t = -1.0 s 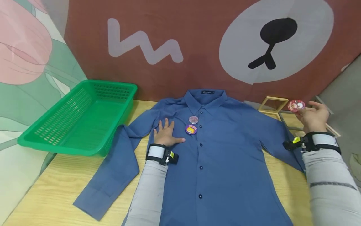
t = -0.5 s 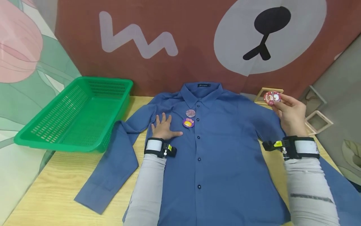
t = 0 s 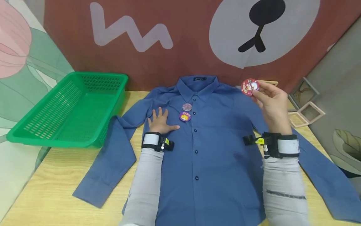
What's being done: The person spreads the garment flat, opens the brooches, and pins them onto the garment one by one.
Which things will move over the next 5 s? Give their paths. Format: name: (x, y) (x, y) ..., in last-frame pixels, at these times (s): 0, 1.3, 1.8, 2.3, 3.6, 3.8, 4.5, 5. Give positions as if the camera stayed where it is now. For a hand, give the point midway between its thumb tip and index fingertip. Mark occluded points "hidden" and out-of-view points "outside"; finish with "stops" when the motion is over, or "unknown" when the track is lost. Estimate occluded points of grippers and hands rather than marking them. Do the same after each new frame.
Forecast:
round red cartoon brooch with white back: (250, 87) (215, 107) (210, 108) (202, 109) (201, 106) (199, 106) stops
right hand: (255, 85) (220, 104) (216, 106) (209, 108) (204, 105) (203, 107) (198, 113) (199, 112)

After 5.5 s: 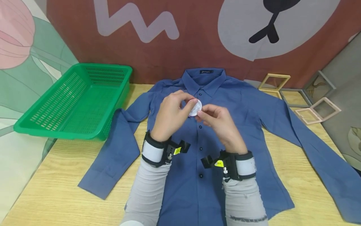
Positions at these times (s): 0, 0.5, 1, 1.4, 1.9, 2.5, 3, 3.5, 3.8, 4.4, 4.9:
left hand: (198, 100) (198, 101) (195, 96) (196, 97) (194, 99) (190, 100) (190, 97) (191, 100) (189, 99) (193, 101) (195, 101)
right hand: (198, 112) (203, 109) (194, 112) (192, 113) (194, 113) (199, 107) (190, 110) (191, 115) (194, 111) (195, 107) (195, 107)

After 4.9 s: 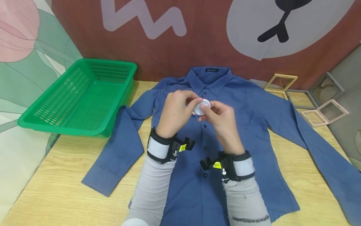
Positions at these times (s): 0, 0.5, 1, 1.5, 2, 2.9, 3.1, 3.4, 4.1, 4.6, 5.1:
round red cartoon brooch with white back: (202, 107) (203, 106) (208, 104) (207, 103) (194, 107) (186, 118) (186, 117) (189, 116) stops
left hand: (203, 100) (204, 100) (210, 104) (209, 103) (198, 108) (190, 121) (190, 120) (193, 117) stops
right hand: (202, 106) (205, 106) (210, 102) (209, 104) (202, 112) (197, 121) (197, 120) (198, 117) (197, 116) stops

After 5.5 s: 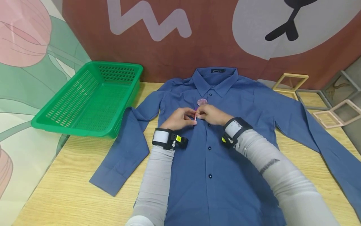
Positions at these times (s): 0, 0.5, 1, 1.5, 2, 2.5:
round red cartoon brooch with white back: (196, 116) (196, 116) (195, 116) (195, 117) (199, 117) (201, 123)
left hand: (198, 117) (198, 117) (198, 118) (198, 118) (201, 120) (205, 124)
right hand: (199, 117) (199, 118) (199, 119) (198, 119) (201, 118) (222, 113)

